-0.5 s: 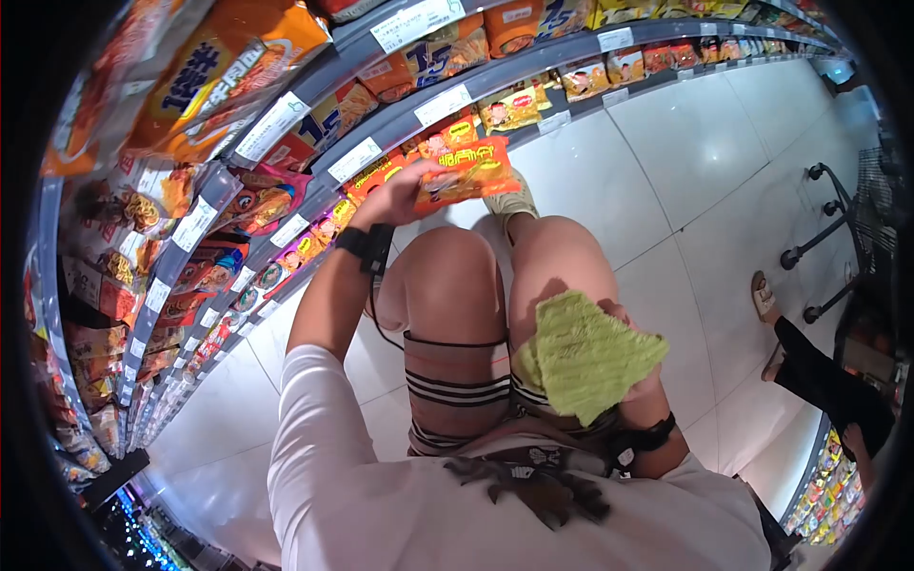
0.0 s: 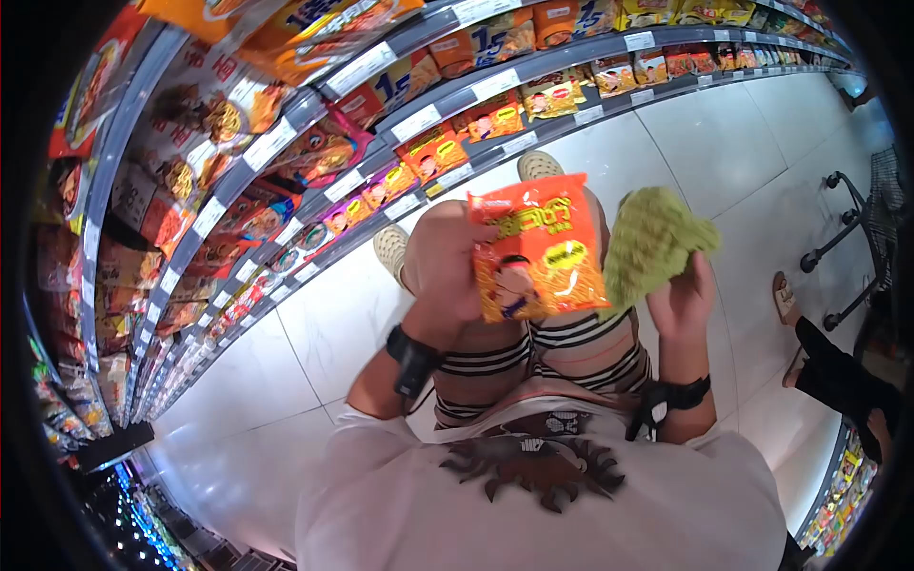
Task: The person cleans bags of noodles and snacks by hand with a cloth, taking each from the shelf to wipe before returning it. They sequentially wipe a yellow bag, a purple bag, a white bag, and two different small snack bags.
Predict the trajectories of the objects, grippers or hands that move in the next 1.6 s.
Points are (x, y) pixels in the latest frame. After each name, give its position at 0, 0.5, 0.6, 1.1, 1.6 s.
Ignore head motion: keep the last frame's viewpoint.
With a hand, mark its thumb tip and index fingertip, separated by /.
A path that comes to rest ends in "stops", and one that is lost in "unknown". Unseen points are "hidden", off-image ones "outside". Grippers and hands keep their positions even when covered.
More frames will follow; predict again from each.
orange noodle snack bag: (537, 247) (498, 272) (512, 285) (486, 252) (437, 289)
green cleaning cloth: (653, 243) (556, 247) (546, 232) (551, 243) (480, 240)
left hand: (491, 223)/(519, 211) (475, 246)/(513, 230) (483, 249)/(521, 234) (439, 228)/(457, 212) (457, 303)/(472, 258)
right hand: (698, 248)/(668, 210) (544, 317)/(543, 290) (539, 295)/(541, 269) (568, 279)/(556, 255) (490, 319)/(485, 284)

